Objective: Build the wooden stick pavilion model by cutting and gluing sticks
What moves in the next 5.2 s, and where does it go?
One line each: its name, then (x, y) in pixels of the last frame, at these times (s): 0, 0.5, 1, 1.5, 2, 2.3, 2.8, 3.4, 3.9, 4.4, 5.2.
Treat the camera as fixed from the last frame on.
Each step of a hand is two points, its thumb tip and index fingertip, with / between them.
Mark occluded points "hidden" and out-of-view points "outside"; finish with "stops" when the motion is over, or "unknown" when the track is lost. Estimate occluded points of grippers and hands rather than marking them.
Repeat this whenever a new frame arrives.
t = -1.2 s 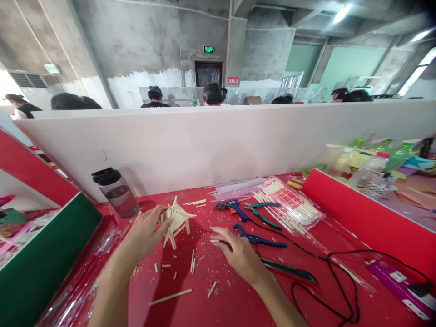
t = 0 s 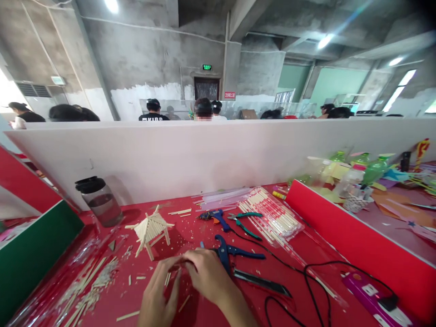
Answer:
light blue pen: (203, 247) (200, 249) (201, 250) (199, 256) stops
dark blue pipe cutter: (228, 253) (228, 253) (228, 253) (226, 257) (227, 249) (207, 252) (199, 264) (198, 266) (193, 267) stops
short wooden stick piece: hidden (177, 267) (176, 266) (176, 264) (178, 262) (180, 262) (181, 245) (183, 246) (180, 249) stops
left hand: (179, 273)/(181, 260) (174, 272)/(177, 268) (176, 269)/(177, 267) (177, 267)/(177, 266) (180, 264)/(183, 263) (181, 266)/(183, 262) (183, 248)/(185, 257) (184, 250)/(185, 258) (181, 251)/(179, 262) (180, 251)/(178, 264) (178, 251)/(175, 266)
right hand: (187, 263)/(181, 267) (183, 266)/(177, 270) (181, 270)/(178, 272) (218, 256)/(224, 241) (223, 252)/(225, 235) (205, 246)/(200, 242) (195, 256)/(191, 246) (197, 261)/(192, 251) (194, 264)/(189, 254) stops

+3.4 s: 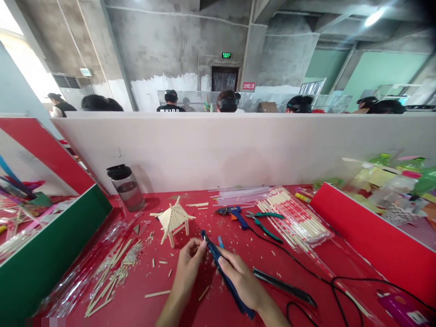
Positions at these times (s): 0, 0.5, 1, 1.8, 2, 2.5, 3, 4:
dark blue pipe cutter: (219, 260) (214, 260) (214, 261) (211, 259) stops
left hand: (206, 242)/(205, 250) (203, 243)/(200, 253) (202, 243)/(198, 254) (200, 243)/(195, 256) stops
right hand: (220, 256)/(213, 244) (217, 259)/(210, 247) (217, 259)/(209, 247) (216, 260)/(208, 248) (216, 260)/(207, 247) (215, 258)/(207, 248) (215, 259)/(207, 250) (213, 261)/(209, 252)

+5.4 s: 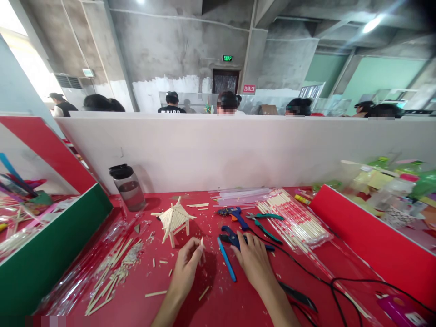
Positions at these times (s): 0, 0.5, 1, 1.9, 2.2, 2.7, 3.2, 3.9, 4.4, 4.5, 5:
dark blue pipe cutter: (238, 241) (249, 246) stops
short wooden stick piece: (202, 243) (207, 246) (213, 255) (217, 256) (216, 256) (216, 257) (220, 247) (228, 242) (222, 247) (216, 252) (214, 253)
left hand: (203, 244)/(202, 255) (207, 248)/(208, 259) (217, 257)/(214, 267) (217, 256)/(217, 262) (216, 255)/(215, 262) (211, 251)/(210, 260) (205, 247)/(203, 259) (204, 248)/(199, 261) (212, 253)/(214, 247) (213, 255)/(215, 251) (213, 253)/(213, 254)
right hand: (235, 245)/(237, 234) (229, 243)/(225, 236) (218, 254)/(214, 252) (219, 255)/(220, 259) (219, 257)/(219, 259) (218, 253)/(219, 257) (224, 245)/(226, 248) (233, 239)/(236, 240) (221, 252)/(221, 246) (217, 255)/(216, 250) (215, 256)/(217, 249)

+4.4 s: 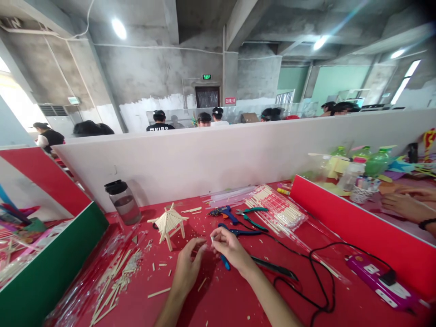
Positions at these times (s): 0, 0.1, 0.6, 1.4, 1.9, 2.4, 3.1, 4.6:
short wooden stick piece: (213, 239) (208, 244) (206, 245) (205, 243) (205, 243) (209, 243) (207, 243) (208, 250)
left hand: (205, 247)/(207, 242) (205, 247)/(208, 245) (205, 245)/(206, 247) (205, 245)/(206, 244) (204, 243)/(205, 246) (207, 247)/(210, 245) (203, 244)/(205, 246) (208, 251)/(212, 251)
right hand: (212, 243)/(213, 239) (209, 246)/(208, 243) (207, 248)/(209, 242) (206, 246)/(208, 245) (208, 243)/(207, 245) (211, 239)/(210, 242) (211, 242)/(208, 241) (209, 244)/(210, 248)

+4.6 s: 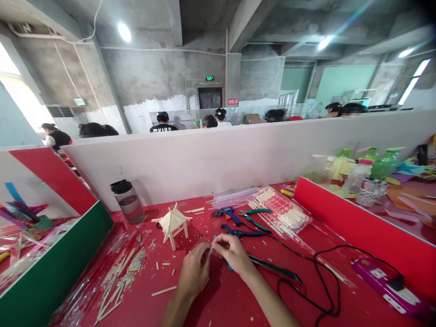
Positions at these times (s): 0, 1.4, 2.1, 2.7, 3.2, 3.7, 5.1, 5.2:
blue hot glue gun: (228, 213) (227, 213) (230, 196) (229, 223) (229, 230) (229, 232) stops
short wooden stick piece: (211, 250) (212, 249) (207, 243) (203, 240) stops
left hand: (211, 251)/(215, 251) (211, 251)/(213, 256) (207, 248)/(208, 257) (203, 245)/(204, 253) stops
right hand: (212, 244)/(213, 248) (230, 218)/(233, 214) (234, 202)/(237, 199) (230, 239)/(230, 239) (229, 233)/(226, 240) (229, 233)/(231, 243) (227, 235)/(228, 243) (226, 236)/(226, 240)

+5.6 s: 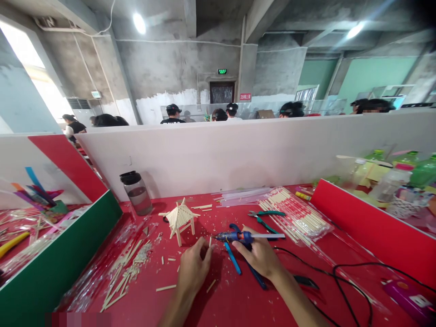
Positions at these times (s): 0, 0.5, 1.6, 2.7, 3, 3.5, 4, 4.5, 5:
blue hot glue gun: (238, 238) (237, 240) (240, 235) (240, 230) (244, 233) (256, 228) (259, 229) (248, 210) (238, 215)
right hand: (236, 240)/(238, 245) (233, 243)/(237, 248) (236, 238)/(236, 241) (241, 229)/(246, 247) (244, 230)/(249, 248) (257, 228)/(254, 242) (261, 250)/(260, 244) (247, 220)/(251, 220) (243, 223)/(245, 219)

